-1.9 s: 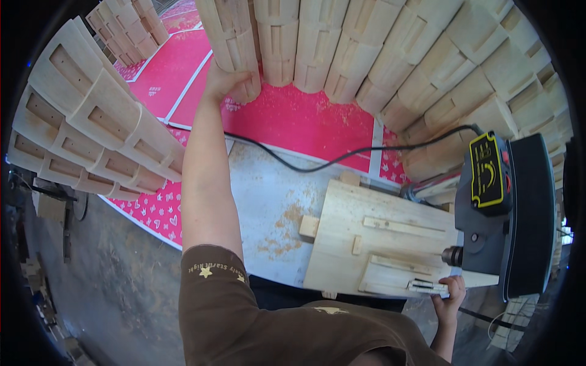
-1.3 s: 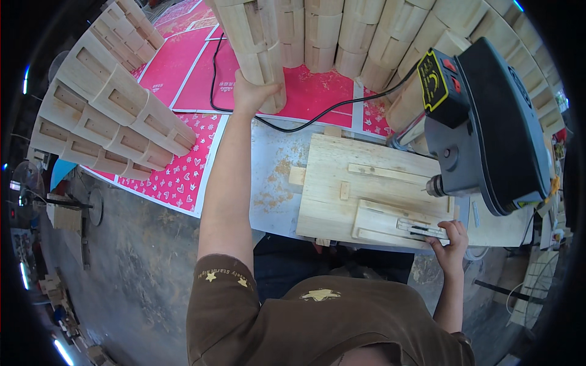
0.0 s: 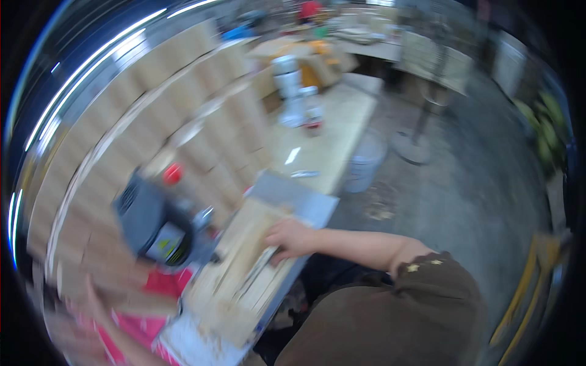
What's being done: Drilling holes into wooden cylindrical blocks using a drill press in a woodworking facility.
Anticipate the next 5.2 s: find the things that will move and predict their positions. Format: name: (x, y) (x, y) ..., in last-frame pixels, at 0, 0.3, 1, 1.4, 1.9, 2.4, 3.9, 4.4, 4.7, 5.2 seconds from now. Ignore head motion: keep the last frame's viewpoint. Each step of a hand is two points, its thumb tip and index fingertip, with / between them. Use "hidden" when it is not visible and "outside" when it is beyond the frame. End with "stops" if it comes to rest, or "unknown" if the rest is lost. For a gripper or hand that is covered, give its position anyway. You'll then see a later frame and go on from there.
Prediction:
slotted wooden cylinder block: (75, 282) (111, 295) (248, 307) (256, 275) (237, 261) (238, 260) (247, 253) (244, 256) (245, 252) (233, 327)
wooden drilling jig with metal guide: (259, 272) (261, 263) (275, 264) (277, 246) (253, 235) (257, 234) (264, 224) (263, 224) (265, 223) (272, 266)
drill press feed lever with red knob: (178, 183) (178, 183) hidden hidden hidden (206, 148) (233, 206) (219, 198) (203, 170) hidden
left hand: (89, 275)/(74, 280) (79, 262)/(59, 268) (255, 329)/(229, 302) (268, 287)/(230, 270) (251, 283)/(223, 279) (251, 285)/(228, 277) (257, 276)/(235, 268) (255, 280)/(234, 272) (256, 273)/(237, 268) (238, 342)/(230, 342)
right hand: (275, 264)/(268, 248) (272, 260)/(268, 244) (282, 251)/(272, 237) (283, 247)/(273, 234) (259, 236)/(243, 225) (189, 136)/(184, 130) (244, 222)/(248, 224) (212, 196)/(213, 193) (183, 165)/(182, 163) (290, 238)/(280, 230)

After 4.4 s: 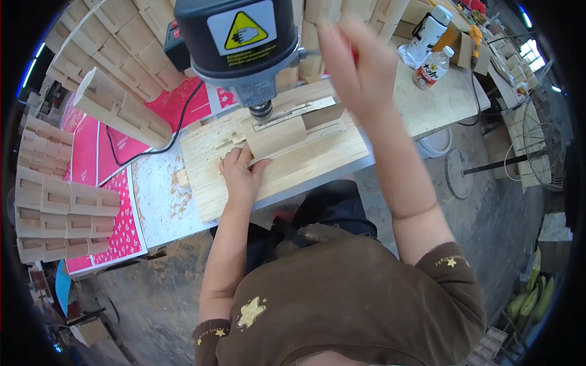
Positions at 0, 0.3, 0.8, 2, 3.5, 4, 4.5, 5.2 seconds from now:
slotted wooden cylinder block: (276, 134) (281, 130) (213, 201) (264, 132) (285, 126) (285, 127) (285, 125) (200, 196)
wooden drilling jig with metal guide: (319, 117) (323, 117) (299, 163) (304, 121) (327, 115) (323, 117) (328, 116) (298, 166)
drill press feed lever with red knob: (314, 53) (317, 16) hidden hidden hidden (323, 79) hidden hidden
left hand: (267, 165)/(253, 143) (275, 159)/(260, 141) (206, 222)/(197, 216) (263, 164)/(235, 140) (278, 157)/(255, 133) (277, 156)/(255, 132) (279, 157)/(257, 131) (189, 209)/(186, 207)
right hand: (318, 41)/(318, 40) outside (341, 150)/(339, 134) (309, 120)/(305, 102) outside (324, 107)/(320, 104) outside (332, 153)/(335, 135)

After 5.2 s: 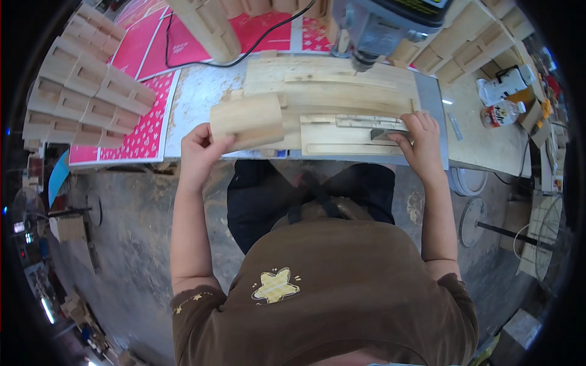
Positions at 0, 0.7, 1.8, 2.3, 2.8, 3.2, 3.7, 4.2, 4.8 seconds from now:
slotted wooden cylinder block: (247, 123) (297, 129) (335, 88) (331, 91) (336, 90) (348, 91) (354, 91) (352, 92) (271, 129)
wooden drilling jig with metal guide: (355, 134) (364, 135) (381, 97) (377, 98) (382, 98) (392, 99) (396, 100) (395, 99) (348, 131)
drill press feed lever with red knob: hidden hidden hidden (425, 58) (448, 27) (436, 40) (425, 62) hidden hidden
left hand: (231, 131)/(227, 129) (280, 111)/(277, 127) (315, 118)/(306, 88) (312, 119)/(301, 92) (315, 119)/(304, 92) (326, 120)/(320, 90) (332, 117)/(325, 88) (335, 116)/(325, 95) (246, 116)/(248, 132)
right hand: (393, 136)/(403, 120) (386, 135)/(395, 119) (476, 10)/outside (428, 79)/(425, 76) (456, 8)/(456, 20) (449, 26)/(449, 41) (434, 84)/(425, 79) (416, 40)/(418, 32) (381, 128)/(385, 111)

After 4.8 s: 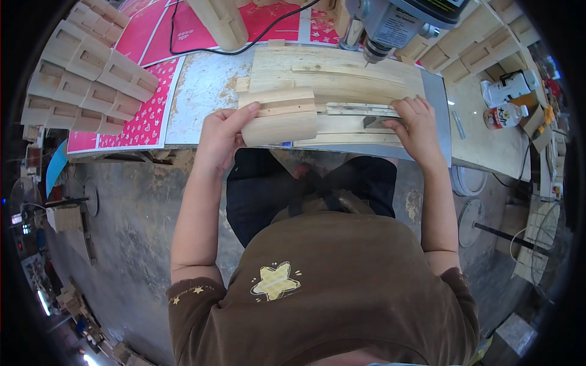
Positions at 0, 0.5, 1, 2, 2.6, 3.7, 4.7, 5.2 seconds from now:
slotted wooden cylinder block: (278, 117) (188, 85) (129, 111) stops
slotted wooden cylinder block: outside outside outside outside (270, 65) (356, 98) (340, 84) (341, 83)
wooden drilling jig with metal guide: (355, 124) (357, 120) (362, 116) (359, 117) (360, 118) (395, 106) (386, 92) (386, 93)
drill press feed lever with red knob: hidden hidden hidden outside hidden hidden (461, 29) (424, 62)
left hand: (253, 103)/(254, 119) (189, 97)/(174, 88) (132, 113)/(118, 112) outside (257, 50)/(250, 34) (338, 119)/(322, 94) (323, 108)/(309, 76) (323, 108)/(308, 77)
right hand: (388, 122)/(393, 105) (397, 127)/(402, 110) (407, 124)/(411, 106) (401, 126)/(408, 109) (398, 125)/(404, 108) (393, 110)/(399, 93) (472, 4)/(468, 6) (413, 79)/(412, 77)

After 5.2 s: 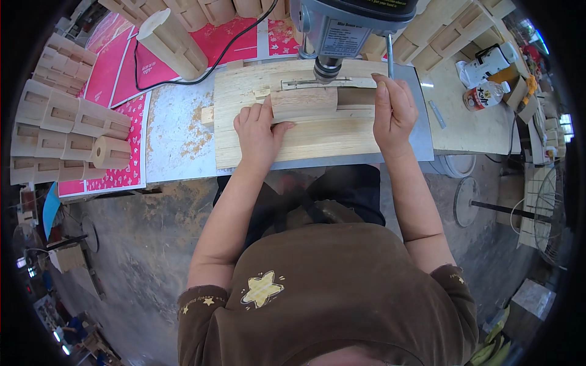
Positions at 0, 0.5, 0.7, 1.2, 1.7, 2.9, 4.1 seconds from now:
slotted wooden cylinder block: (304, 97) (328, 95) (322, 95) (326, 94) (332, 94) (319, 129) (304, 96)
wooden drilling jig with metal guide: (353, 98) (376, 98) (369, 96) (370, 97) (379, 98) (362, 131) (355, 97)
drill press feed lever with red knob: (390, 58) (401, 41) (407, 33) (392, 61) (422, 15) hidden (436, 20)
left hand: (291, 125)/(270, 96) (309, 122)/(296, 91) (306, 122)/(290, 93) (308, 122)/(294, 93) (309, 121)/(298, 96) (299, 142)/(287, 136) (289, 127)/(274, 98)
right hand: (375, 83)/(374, 81) outside (430, 24)/(423, 28) (393, 90)/(387, 86) outside (362, 132)/(364, 113) outside/(433, 1)

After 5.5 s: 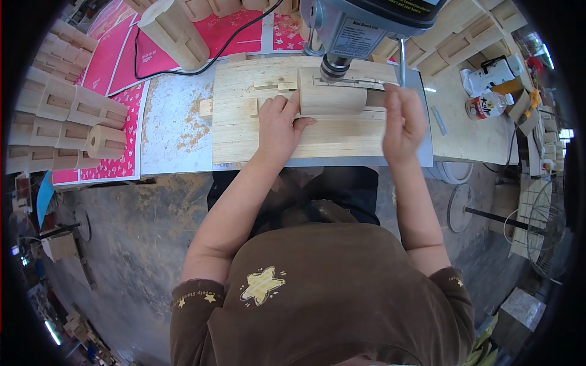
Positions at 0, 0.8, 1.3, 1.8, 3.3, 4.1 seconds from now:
slotted wooden cylinder block: (332, 92) (332, 91) (274, 128) (227, 174) (311, 91) (307, 92)
wooden drilling jig with metal guide: (375, 99) (381, 99) (338, 128) (340, 148) (362, 96) (358, 97)
drill press feed lever with red knob: (403, 63) (435, 11) hidden hidden hidden (399, 61)
left hand: (309, 122)/(300, 90) (311, 117)/(298, 93) (254, 158)/(239, 142) (212, 200)/(195, 188) (289, 123)/(277, 90) (287, 122)/(274, 93)
right hand: (389, 93)/(384, 90) outside (365, 124)/(370, 108) (384, 150)/(389, 134) (451, 30)/(456, 16) (382, 90)/(380, 85)

